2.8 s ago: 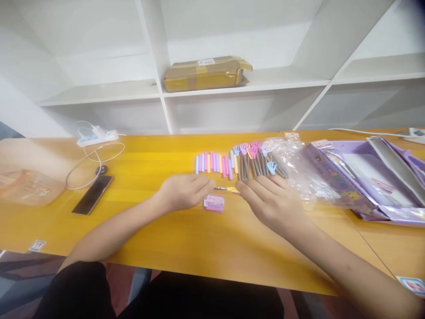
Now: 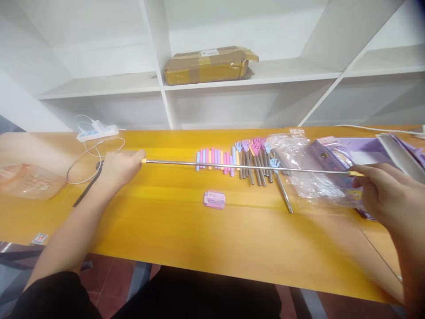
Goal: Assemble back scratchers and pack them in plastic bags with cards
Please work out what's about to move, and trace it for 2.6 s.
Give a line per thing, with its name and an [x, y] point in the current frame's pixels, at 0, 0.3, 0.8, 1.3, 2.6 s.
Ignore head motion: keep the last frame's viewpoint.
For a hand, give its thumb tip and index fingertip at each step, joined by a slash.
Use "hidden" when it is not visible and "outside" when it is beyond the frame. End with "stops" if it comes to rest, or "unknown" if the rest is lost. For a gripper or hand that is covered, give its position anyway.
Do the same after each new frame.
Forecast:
yellow telescopic back scratcher: [244, 167] [237, 170] [220, 173] [219, 176] [219, 179]
left hand: [134, 160]/[135, 165] [155, 166]/[157, 170] [195, 175]/[200, 177] [195, 176]/[199, 177] [205, 178]/[200, 179]
right hand: [363, 177]/[348, 170] [327, 176]/[311, 172] [250, 176]/[237, 175] stops

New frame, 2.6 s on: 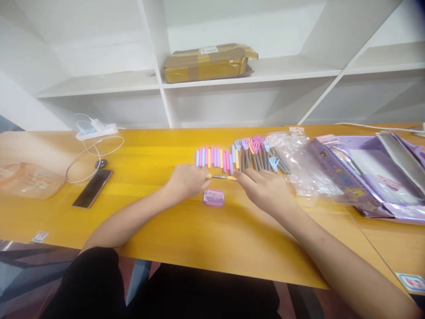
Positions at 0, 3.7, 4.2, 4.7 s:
yellow telescopic back scratcher: [218, 177] [249, 177] [248, 173] [248, 172]
left hand: [204, 177]/[199, 177] [143, 163]/[134, 170] [141, 161]/[134, 169] [148, 164]/[140, 171]

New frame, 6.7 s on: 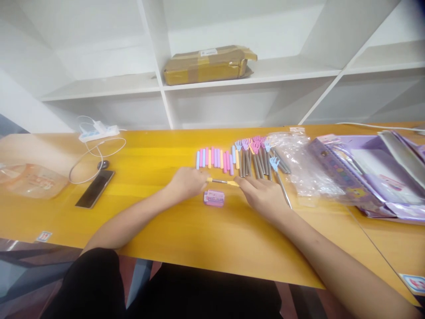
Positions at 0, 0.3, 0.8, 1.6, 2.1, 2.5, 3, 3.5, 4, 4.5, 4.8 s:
yellow telescopic back scratcher: [218, 181] [219, 181] [219, 180] [213, 180] [239, 182] [236, 181] [234, 178] [237, 179] [242, 177] [244, 175] [235, 172]
left hand: [204, 180]/[199, 181] [198, 180]/[199, 182] [196, 179]/[199, 181] [174, 174]/[177, 177] [137, 158]/[131, 168] [139, 160]/[133, 170] [138, 160]/[133, 169] [139, 164]/[136, 170] [140, 165]/[138, 170] [143, 165]/[142, 169] [159, 166]/[159, 169]
right hand: [250, 184]/[236, 180] [251, 184]/[237, 179] [254, 183]/[238, 178] [267, 183]/[255, 181] [369, 202]/[350, 192] [357, 196]/[342, 191] [342, 197]/[335, 187] [347, 196]/[342, 187] [356, 193]/[349, 184] [359, 192]/[350, 182] [323, 183]/[313, 174]

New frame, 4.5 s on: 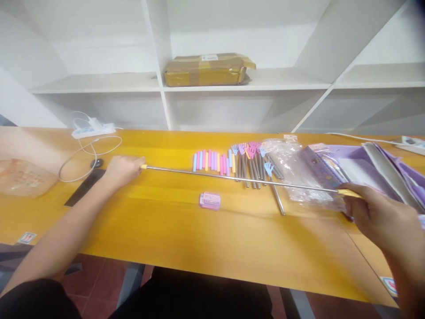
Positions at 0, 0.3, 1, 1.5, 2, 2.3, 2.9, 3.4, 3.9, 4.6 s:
yellow telescopic back scratcher: [240, 179] [232, 176] [203, 181] [203, 178] [203, 178] [201, 168] [217, 180] [212, 172] [226, 186] [229, 189]
clear plastic bag: hidden hidden hidden hidden [303, 174] [303, 147] [214, 151] [200, 166] [192, 165] [196, 164]
left hand: [139, 165]/[138, 169] [155, 167]/[156, 170] [190, 177]/[190, 181] [191, 178]/[191, 181] [192, 178]/[192, 182] [197, 173]/[195, 179] [223, 190]/[232, 196] [220, 182]/[220, 185] [203, 173]/[198, 157] [201, 167]/[200, 158]
right hand: [346, 199]/[338, 189] [314, 189]/[305, 181] [274, 163]/[280, 161] [291, 171]/[300, 168] [295, 171]/[303, 173] [310, 155]/[309, 158] [225, 163]/[223, 167] [217, 171]/[218, 178] [227, 188]/[225, 201] [227, 189]/[221, 195]

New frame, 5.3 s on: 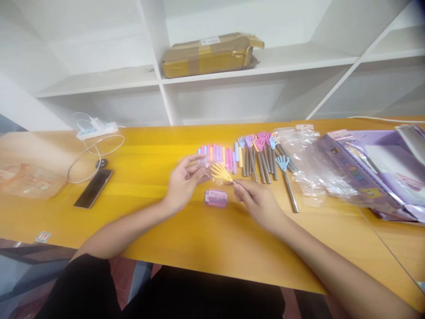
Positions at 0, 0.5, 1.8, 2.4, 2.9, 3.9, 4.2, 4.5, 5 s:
yellow telescopic back scratcher: [238, 185] [237, 185] [236, 186] [237, 184] [237, 185] [223, 176] [219, 173] [215, 173] [213, 179]
left hand: [207, 169]/[205, 158] [209, 171]/[208, 160] [213, 174]/[211, 163] [209, 170]/[207, 161] [214, 177]/[210, 164] [209, 170]/[206, 159] [209, 169]/[206, 159] [216, 178]/[218, 170] [218, 187]/[223, 177]
right hand: [235, 185]/[232, 195] [234, 186]/[230, 196] [234, 188]/[232, 189] [236, 185]/[238, 187] [235, 187]/[237, 188] [233, 184]/[237, 187] [234, 184]/[235, 191] [231, 187]/[230, 193] [226, 194]/[224, 193]

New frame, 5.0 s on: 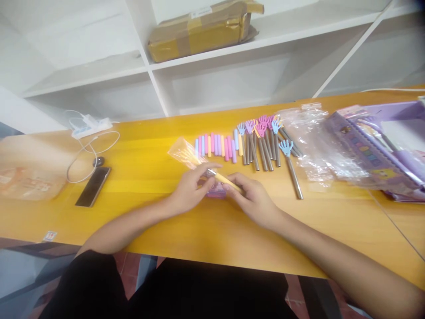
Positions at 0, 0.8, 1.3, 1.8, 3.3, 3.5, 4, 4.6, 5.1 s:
yellow telescopic back scratcher: [210, 171] [196, 161] [201, 161] [206, 155] [208, 160] [209, 161] [211, 161] [210, 160] [211, 157]
clear plastic bag: [194, 160] [189, 153] [198, 154] [202, 141] [204, 151] [206, 151] [206, 151] [205, 149] [206, 144]
left hand: [215, 179]/[220, 168] [212, 185]/[222, 175] [220, 204]/[231, 199] [217, 205]/[224, 202] [219, 182]/[218, 174] [219, 184]/[220, 178] [224, 198]/[224, 180] stops
right hand: [224, 186]/[222, 185] [226, 192]/[229, 191] [225, 198]/[229, 195] [225, 200]/[228, 199] [226, 198]/[222, 195] [226, 195]/[225, 193] [227, 190]/[226, 184] [227, 189]/[229, 180] [225, 186]/[231, 180]

